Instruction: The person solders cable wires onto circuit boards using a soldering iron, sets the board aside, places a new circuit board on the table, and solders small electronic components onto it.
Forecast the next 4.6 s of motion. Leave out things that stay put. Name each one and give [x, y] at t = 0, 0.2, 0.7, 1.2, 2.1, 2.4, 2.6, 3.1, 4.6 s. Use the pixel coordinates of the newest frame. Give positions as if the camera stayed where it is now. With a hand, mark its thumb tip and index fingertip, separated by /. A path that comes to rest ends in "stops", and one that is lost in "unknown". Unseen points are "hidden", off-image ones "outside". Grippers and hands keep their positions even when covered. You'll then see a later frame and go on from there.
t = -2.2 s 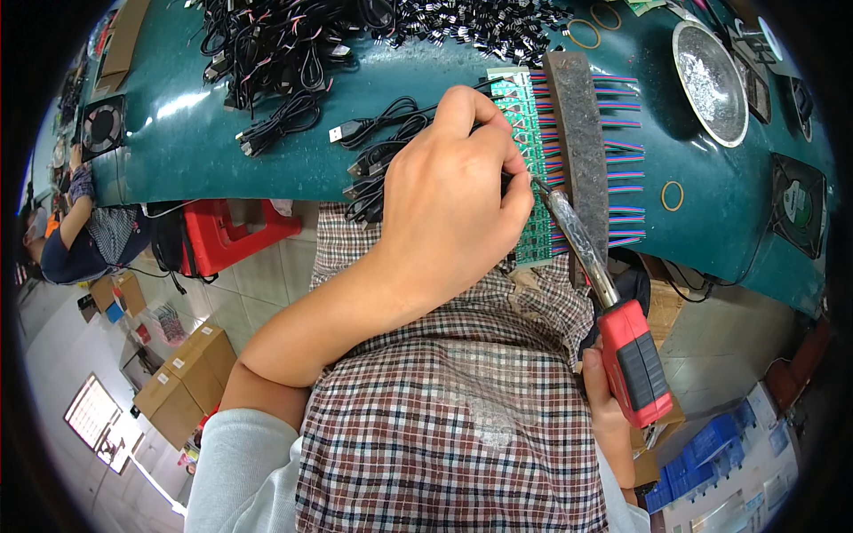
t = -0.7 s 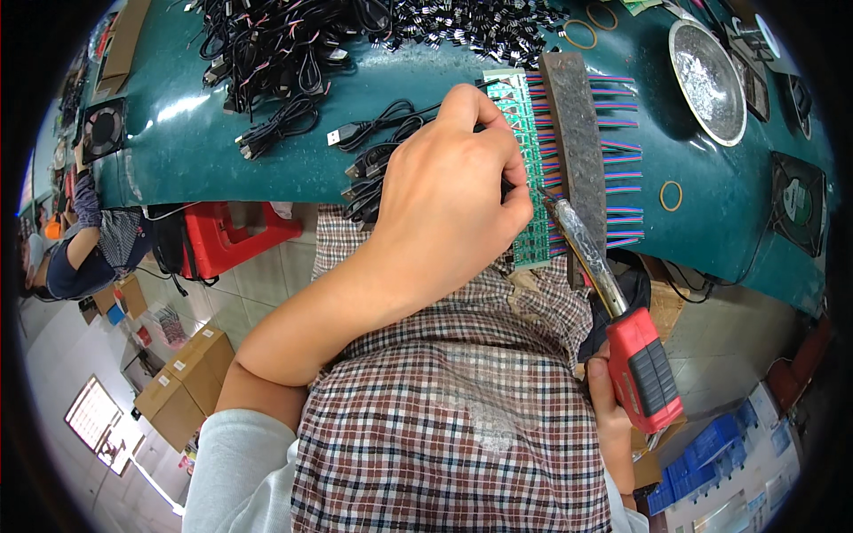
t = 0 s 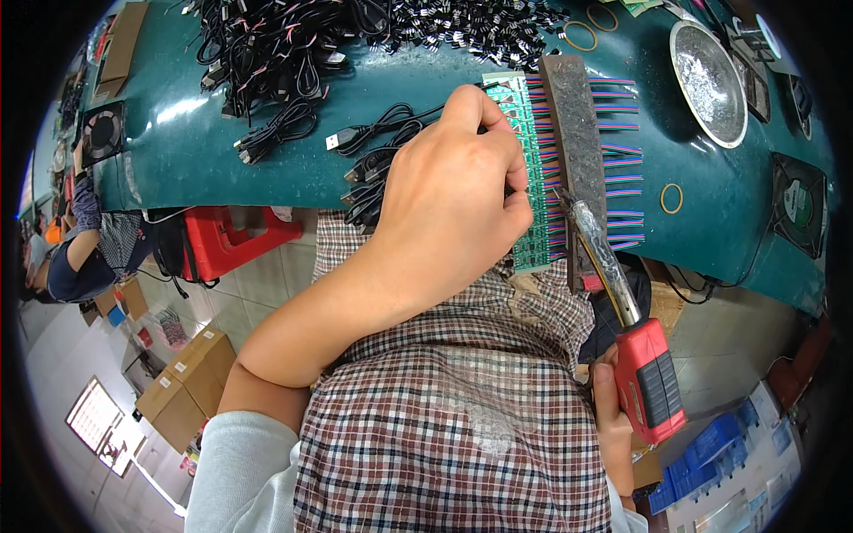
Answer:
red soldering gun: [644, 357] [644, 356] [651, 352] [650, 346] [713, 267] [709, 248] [715, 274] [698, 327] [632, 349]
coiled black USB cable: [508, 191] [508, 191] [474, 209] [434, 230] hidden hidden hidden hidden hidden
coiled black USB cable: [283, 127] [283, 127] [283, 127] [291, 133] [419, 216] [449, 248] [474, 285] [493, 210] [504, 210]
left hand: [508, 191]/[505, 180] [509, 191]/[506, 180] [514, 210]/[500, 199] [305, 130]/[286, 116] [469, 214]/[463, 207] [502, 262]/[492, 250] [505, 312]/[504, 290] [522, 199]/[514, 194] [518, 195]/[503, 203]
right hand: [588, 368]/[603, 353] [588, 366]/[604, 351] [601, 366]/[607, 352] [604, 361]/[615, 343] [576, 292]/[655, 232] [557, 294]/[638, 223] [567, 309]/[647, 248] [601, 336]/[649, 301] [581, 358]/[594, 344]

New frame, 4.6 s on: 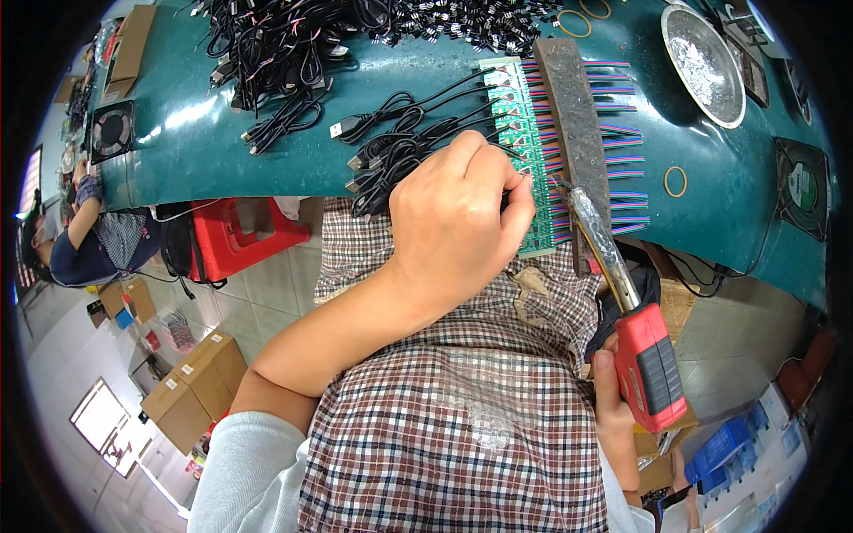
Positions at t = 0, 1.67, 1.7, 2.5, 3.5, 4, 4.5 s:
red soldering gun: [642, 344] [641, 353] [641, 353] [651, 348] [649, 359] [634, 359] [630, 356]
coiled black USB cable: [505, 200] [515, 196] [515, 196] [433, 209] hidden hidden hidden
coiled black USB cable: [288, 119] [288, 119] [288, 119] hidden [488, 212] [506, 195] hidden
left hand: [519, 183]/[503, 189] [515, 185]/[504, 179] [516, 186]/[505, 179] [331, 115]/[318, 111] [509, 207]/[499, 201] [516, 190]/[501, 186] [509, 184]/[492, 180]
right hand: [589, 355]/[602, 340] [588, 364]/[600, 353] [589, 364]/[601, 352] [594, 368]/[612, 347] [592, 372]/[611, 351] [585, 369]/[604, 355] [584, 366]/[600, 357]

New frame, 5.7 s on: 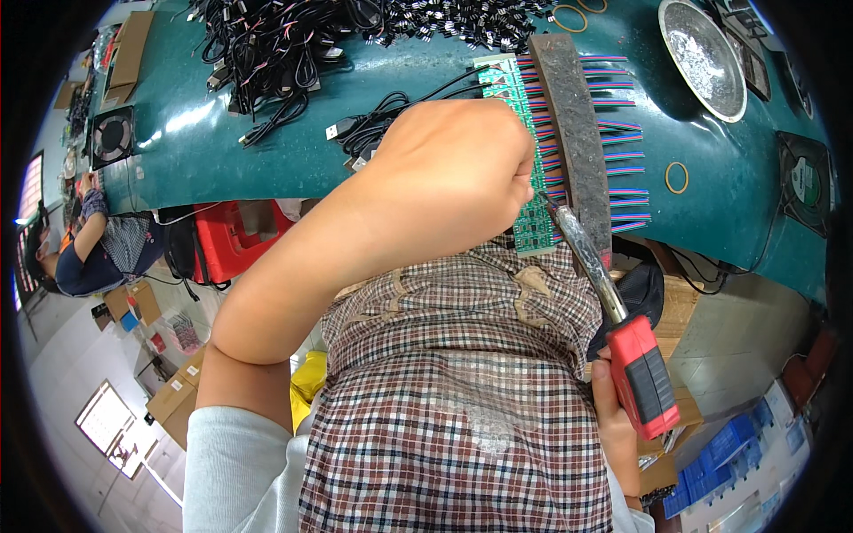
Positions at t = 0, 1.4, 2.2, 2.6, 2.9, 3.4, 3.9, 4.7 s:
red soldering gun: [633, 353] [635, 361] [641, 360] [653, 353] [651, 351] [650, 350] [680, 335] [674, 276]
coiled black USB cable: [276, 119] [276, 119] [276, 119] [276, 119] [283, 113] [288, 138] [372, 203] [527, 313]
left hand: [514, 186]/[498, 179] [511, 191]/[495, 181] [507, 187]/[495, 179] [525, 188]/[499, 176] [301, 117]/[279, 114] [310, 132]/[300, 119] [426, 181]/[419, 182] [527, 312]/[532, 301]
right hand: [589, 363]/[606, 354] [590, 369]/[605, 360] [591, 369]/[607, 359] [606, 370]/[624, 355] [602, 367]/[621, 348] [599, 367]/[617, 345] [604, 341]/[634, 327] [557, 316]/[614, 262]

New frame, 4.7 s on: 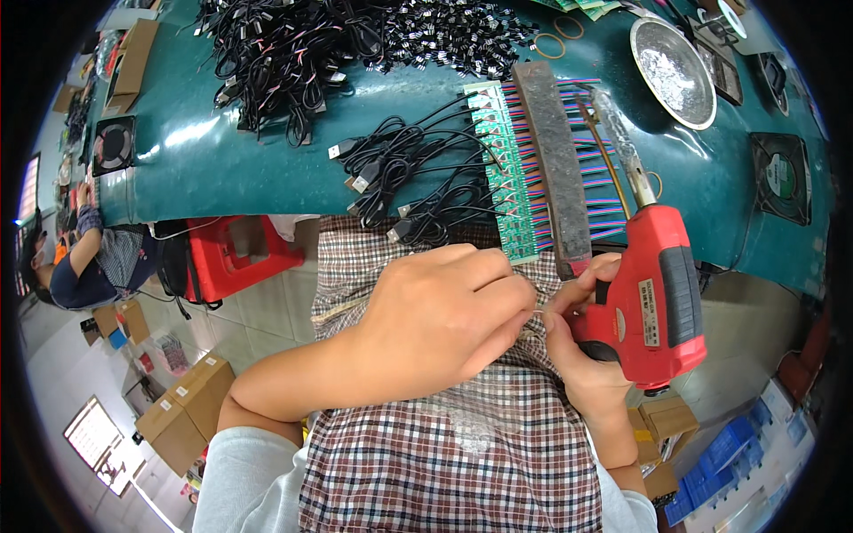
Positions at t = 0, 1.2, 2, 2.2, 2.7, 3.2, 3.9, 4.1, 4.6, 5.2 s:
red soldering gun: [650, 273] [619, 363] [628, 368] [637, 373] [647, 373] [649, 369] [623, 376] [617, 373] [623, 376] [637, 370]
coiled black USB cable: [513, 314] [490, 235] [491, 233] [493, 235] [503, 225] [507, 233] [496, 230] [498, 230] hidden hidden
left hand: [513, 315]/[517, 304] [504, 220]/[490, 224] [500, 226]/[486, 226] [500, 230]/[488, 228] [513, 223]/[505, 219] [520, 227]/[513, 221] [501, 226]/[491, 221] [501, 227]/[491, 222] [502, 227]/[490, 221] [512, 234]/[496, 229]
right hand: [543, 320]/[593, 264] [570, 380]/[589, 366] [577, 382]/[589, 365] [584, 383]/[596, 369] [591, 384]/[598, 372] [590, 385]/[595, 369] [574, 387]/[592, 372] [575, 384]/[590, 369] [574, 387]/[587, 375] [585, 385]/[597, 374]

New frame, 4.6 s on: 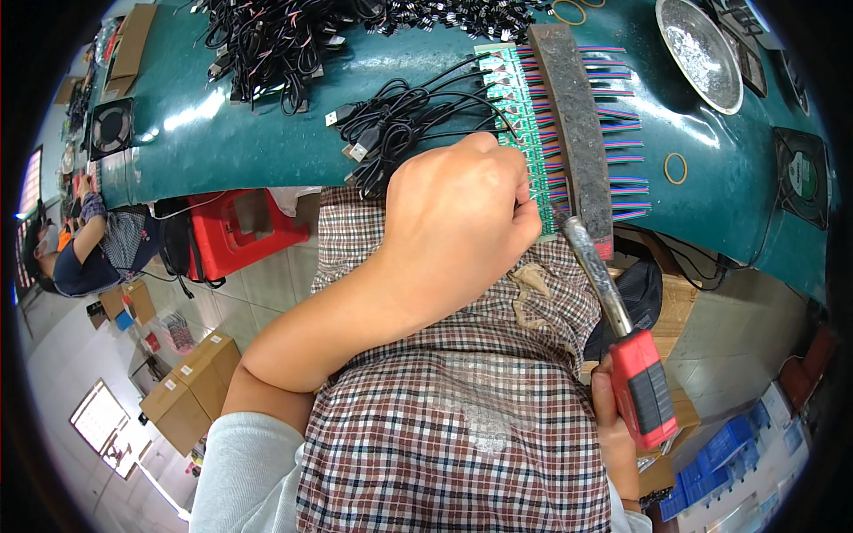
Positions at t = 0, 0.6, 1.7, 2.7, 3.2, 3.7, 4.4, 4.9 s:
red soldering gun: [637, 368] [651, 363] [659, 355] [634, 361] [631, 360] [639, 366] stops
coiled black USB cable: hidden hidden [208, 11] [520, 219] [521, 213] [523, 212] [516, 213] [514, 220]
left hand: [516, 200]/[504, 193] [528, 208]/[511, 202] [126, 22]/[140, 12] [528, 205]/[519, 204] [525, 202]/[514, 198] [524, 201]/[516, 199] [530, 206]/[516, 203] [530, 209]/[517, 207]
right hand: [585, 376]/[600, 365] [596, 375]/[609, 364] [605, 367]/[618, 355] [588, 371]/[606, 360] [587, 369]/[606, 360] [591, 375]/[606, 363] [591, 379]/[606, 364] [591, 382]/[608, 366]

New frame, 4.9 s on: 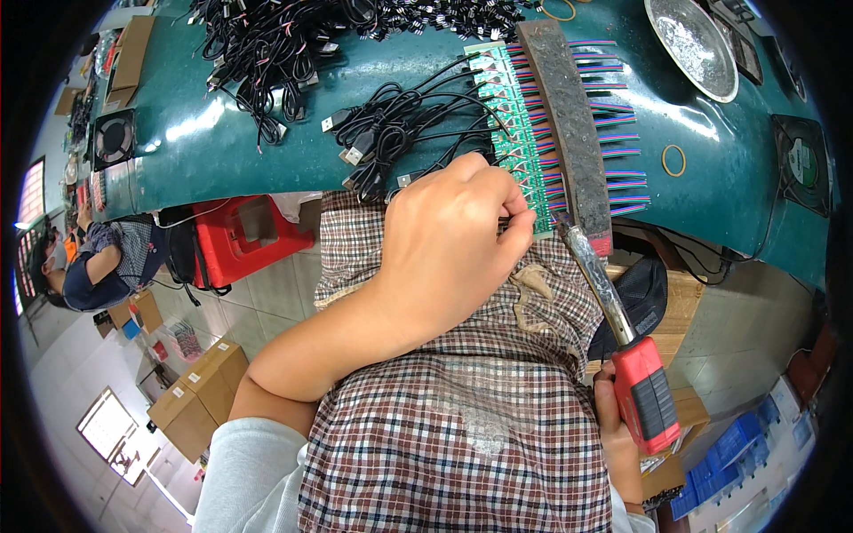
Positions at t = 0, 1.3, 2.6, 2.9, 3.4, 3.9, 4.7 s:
red soldering gun: [640, 372] [633, 367] [660, 353] [658, 359] [682, 316] [669, 263] [670, 277]
coiled black USB cable: [503, 224] [511, 223] [438, 204] stops
coiled black USB cable: hidden hidden hidden [195, 82] [479, 269] [498, 280] [487, 273]
left hand: [519, 212]/[506, 211] [516, 212]/[505, 210] [258, 144]/[248, 142] [134, 118]/[136, 106] [529, 268]/[515, 266] [540, 281]/[531, 273] [529, 280]/[520, 275]
right hand: [590, 385]/[607, 368] [587, 382]/[602, 369] [610, 372]/[621, 359] [603, 372]/[612, 362] [583, 329]/[623, 295] [556, 287]/[577, 256] [562, 286]/[577, 275]

